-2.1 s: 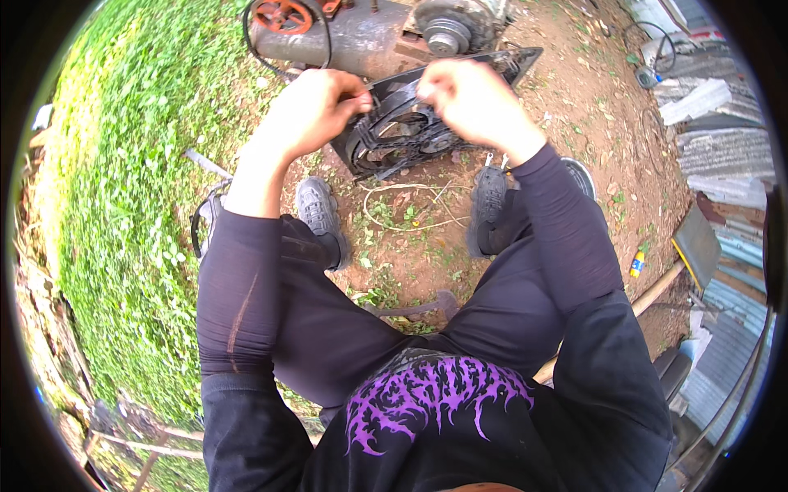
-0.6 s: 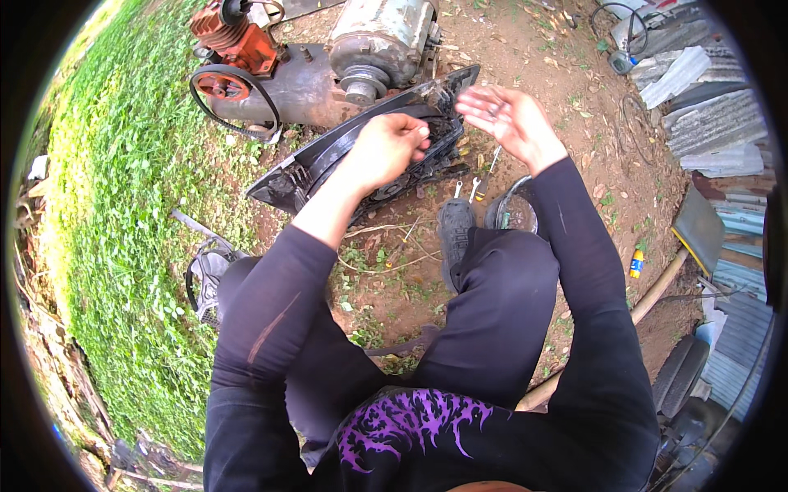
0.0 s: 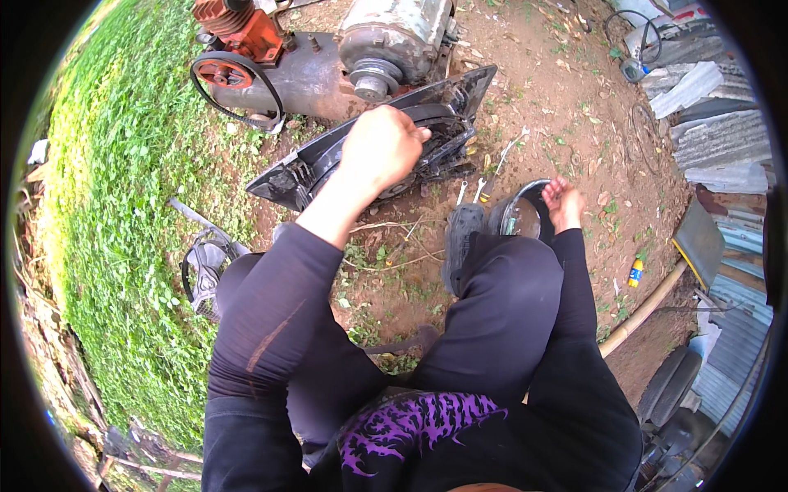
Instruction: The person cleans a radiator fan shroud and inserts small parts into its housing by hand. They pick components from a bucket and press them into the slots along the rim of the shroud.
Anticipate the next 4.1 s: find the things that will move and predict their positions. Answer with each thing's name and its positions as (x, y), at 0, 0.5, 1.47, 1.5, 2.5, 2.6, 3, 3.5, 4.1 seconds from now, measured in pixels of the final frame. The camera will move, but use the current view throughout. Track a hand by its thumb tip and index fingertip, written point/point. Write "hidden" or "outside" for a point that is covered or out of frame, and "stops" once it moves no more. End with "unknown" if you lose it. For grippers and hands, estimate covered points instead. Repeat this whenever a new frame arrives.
black radiator fan shroud: (376, 148) (376, 148) (394, 145) (394, 145) (385, 156) (381, 157) (362, 166) stops
thin metal pick tool: hidden hidden (534, 72) (534, 73) (457, 89) (465, 84) (463, 103) (426, 141) (431, 134)
left hand: (424, 133)/(407, 142) (356, 167)/(357, 164) (346, 133)/(337, 124) (344, 128)/(337, 117) (364, 146)/(375, 130) (357, 147)/(369, 130) (316, 162)/(329, 141) (324, 164)/(340, 142) (325, 159)/(340, 138)
right hand: (565, 182)/(556, 177) (521, 234)/(515, 231) (510, 79)/(493, 84) (513, 82)/(498, 86) (468, 109)/(459, 98) (476, 106)/(468, 94) (470, 121)/(467, 120) (430, 171)/(426, 183) (433, 170)/(439, 174)

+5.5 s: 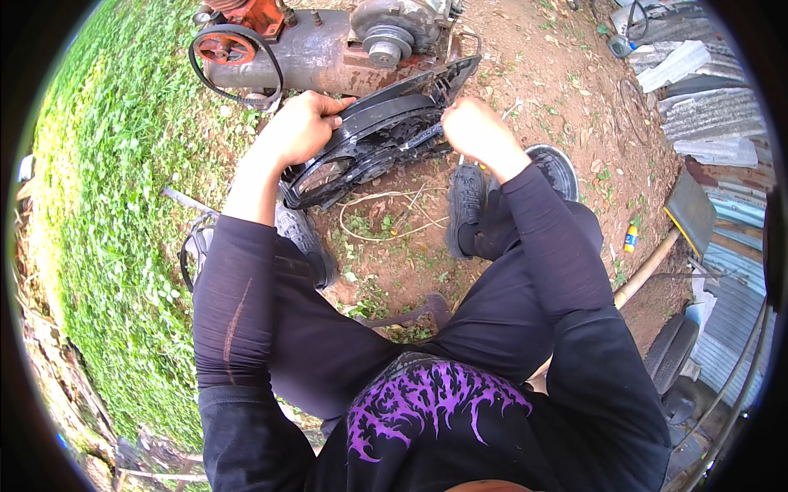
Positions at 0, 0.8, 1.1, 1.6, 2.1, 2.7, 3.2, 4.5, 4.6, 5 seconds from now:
thin metal pick tool: (445, 102) (436, 108) (434, 104) (432, 101) (434, 101) (464, 59) (440, 98) (446, 88) (452, 88) (463, 78)
right hand: (448, 126)/(455, 126) (437, 113)/(444, 129) (433, 120)/(444, 133) (429, 125)/(435, 128) (429, 118)/(438, 127) (477, 63)/(469, 68) (442, 107)/(456, 116) (453, 107)/(443, 116) (456, 93)/(445, 97) (453, 83)/(448, 84)

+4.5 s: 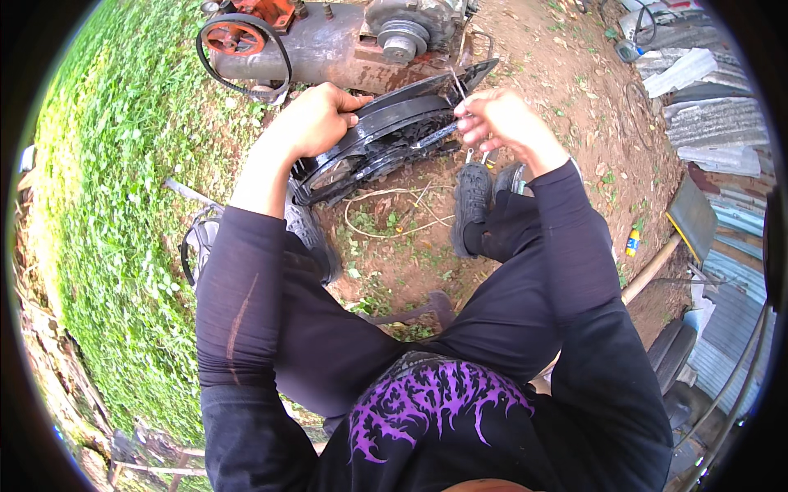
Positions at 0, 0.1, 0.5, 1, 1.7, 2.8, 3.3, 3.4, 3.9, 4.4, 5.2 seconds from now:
thin metal pick tool: (459, 86) (465, 87) (476, 77) (478, 74) (471, 86) (453, 77) (505, 20) (482, 60) (475, 67) (456, 81) (454, 78)
right hand: (465, 106)/(455, 115) (469, 92)/(458, 96) (466, 81)/(461, 83) (474, 75)/(461, 75) (465, 88)/(459, 86) (460, 73)/(451, 71) (514, 19)/(518, 11) (493, 47)/(493, 41) (483, 59)/(483, 57) (456, 81)/(460, 82) (456, 74)/(456, 70)

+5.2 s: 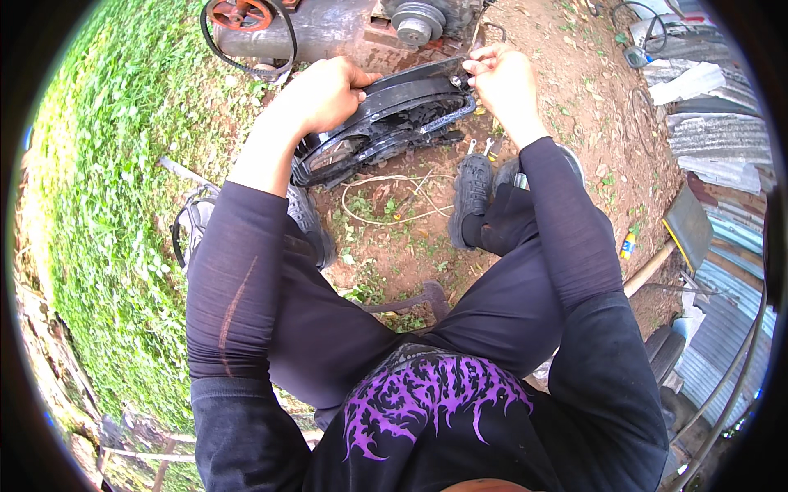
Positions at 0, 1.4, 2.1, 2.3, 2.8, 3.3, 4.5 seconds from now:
thin metal pick tool: (469, 66) (475, 64) (481, 66) (477, 69) (463, 61) (462, 50) (448, 54)
right hand: (471, 62)/(472, 59) (470, 64)/(474, 58) (483, 65)/(490, 62) (480, 67)/(488, 68) (457, 65)/(465, 53) (453, 63)/(460, 49) (457, 62)/(449, 54)

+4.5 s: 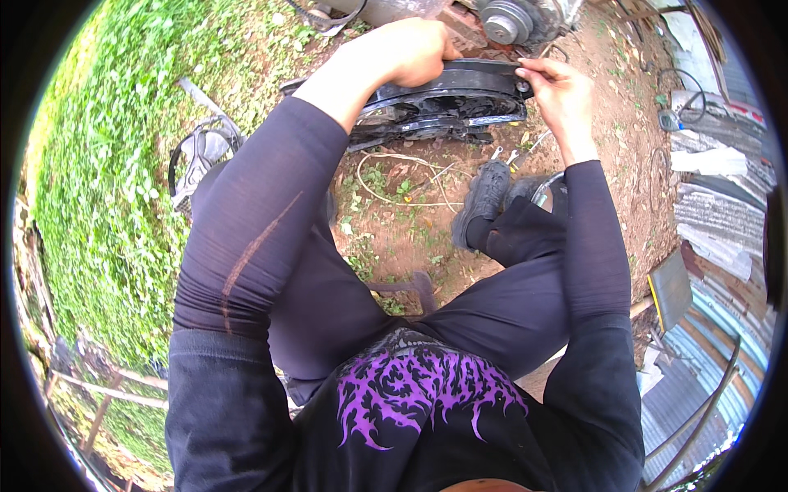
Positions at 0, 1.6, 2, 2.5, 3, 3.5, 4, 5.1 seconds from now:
black radiator fan shroud: (431, 102) (456, 94) stops
thin metal pick tool: (520, 60) (512, 96) (505, 103) (510, 107) (511, 108) (507, 103) (505, 97) (512, 99)
left hand: (437, 68)/(456, 57) (419, 74)/(436, 60) (416, 74)/(433, 58) (422, 83)/(439, 70) (424, 83)/(441, 70) stops
right hand: (526, 70)/(521, 61) (507, 103)/(497, 96) (503, 111)/(496, 111) (512, 110)/(503, 112) (513, 110)/(506, 112) (508, 109)/(502, 109) (507, 111)/(502, 110) (514, 107)/(507, 107)

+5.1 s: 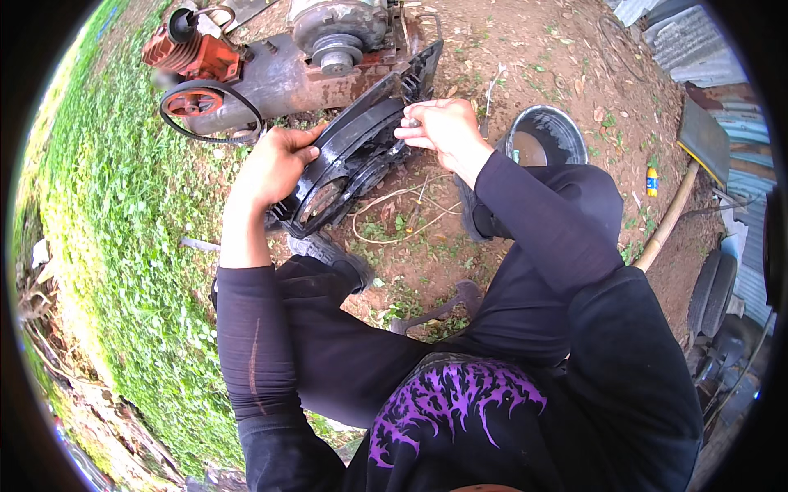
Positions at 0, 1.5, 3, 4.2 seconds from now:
thin metal pick tool: (404, 103) (397, 96) (411, 88) (410, 84)
right hand: (410, 109)/(406, 113) (399, 106)/(396, 107) (426, 95)/(420, 104) (427, 89)/(424, 100)

